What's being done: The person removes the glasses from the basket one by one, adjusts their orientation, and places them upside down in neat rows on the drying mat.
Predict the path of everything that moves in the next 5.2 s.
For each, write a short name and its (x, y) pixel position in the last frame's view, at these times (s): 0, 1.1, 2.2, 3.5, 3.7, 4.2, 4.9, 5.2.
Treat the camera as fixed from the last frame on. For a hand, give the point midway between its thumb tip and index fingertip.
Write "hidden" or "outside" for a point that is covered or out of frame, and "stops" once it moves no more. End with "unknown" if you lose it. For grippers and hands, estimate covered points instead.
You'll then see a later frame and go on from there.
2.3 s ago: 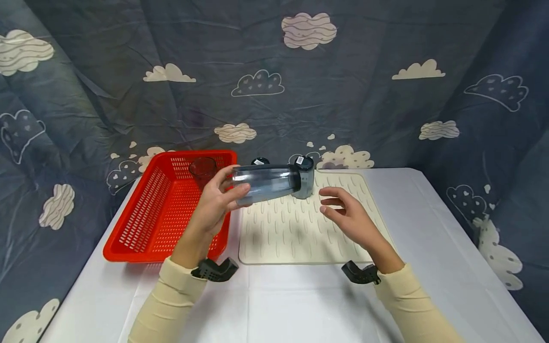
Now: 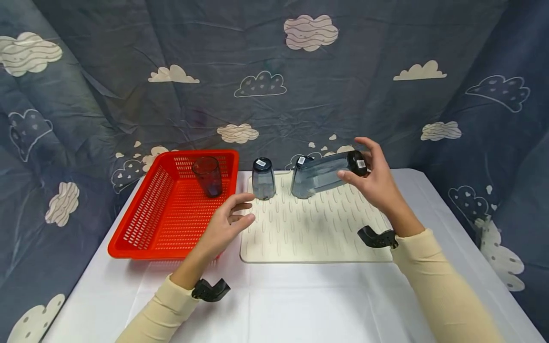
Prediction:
tall smoky gray glass: (333, 173) (347, 166) (351, 170) (344, 176) stops

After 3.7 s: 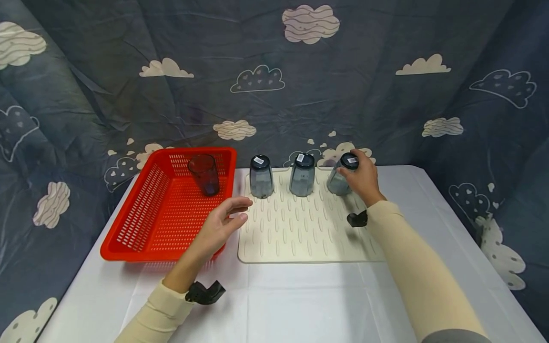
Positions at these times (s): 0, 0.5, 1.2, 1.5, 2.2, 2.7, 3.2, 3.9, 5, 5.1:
left hand: (259, 208) (257, 207) (257, 208) (254, 206) (231, 186) (201, 155) (210, 157) (215, 163) (209, 176) (207, 176)
right hand: (353, 159) (350, 159) (351, 161) (350, 159) (363, 170) (362, 180) (347, 195) (334, 210) stops

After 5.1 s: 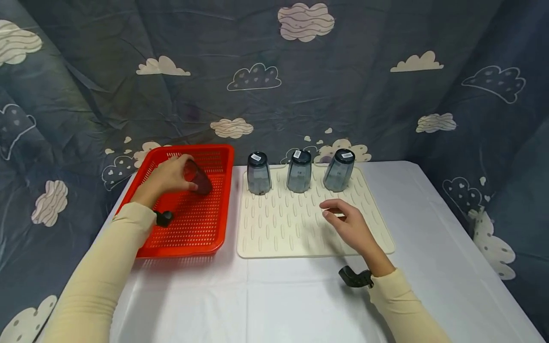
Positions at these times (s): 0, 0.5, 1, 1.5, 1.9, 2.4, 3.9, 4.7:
tall smoky gray glass: (196, 177) (182, 168) (185, 170) (220, 177) (257, 196) (291, 207) (296, 212) (316, 192)
left hand: (204, 174) (188, 163) (186, 163) (216, 171) (251, 188) (280, 199) (285, 204) (278, 203)
right hand: (329, 208) (330, 210) (324, 212) (321, 213) (318, 214) (326, 208) (321, 207) (343, 184)

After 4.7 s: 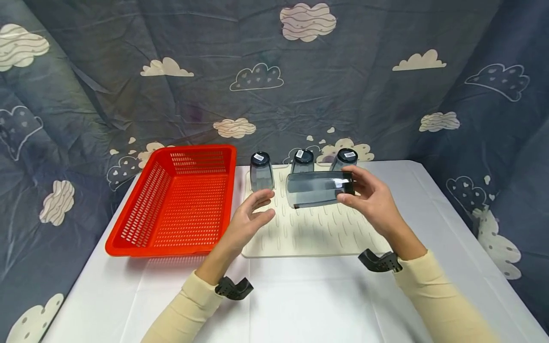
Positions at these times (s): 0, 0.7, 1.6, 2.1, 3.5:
tall smoky gray glass: (320, 189) (351, 179) (369, 188) (364, 196) (358, 198)
left hand: (282, 201) (273, 208) stops
right hand: (346, 182) (367, 169) (381, 175) (372, 183) (365, 182)

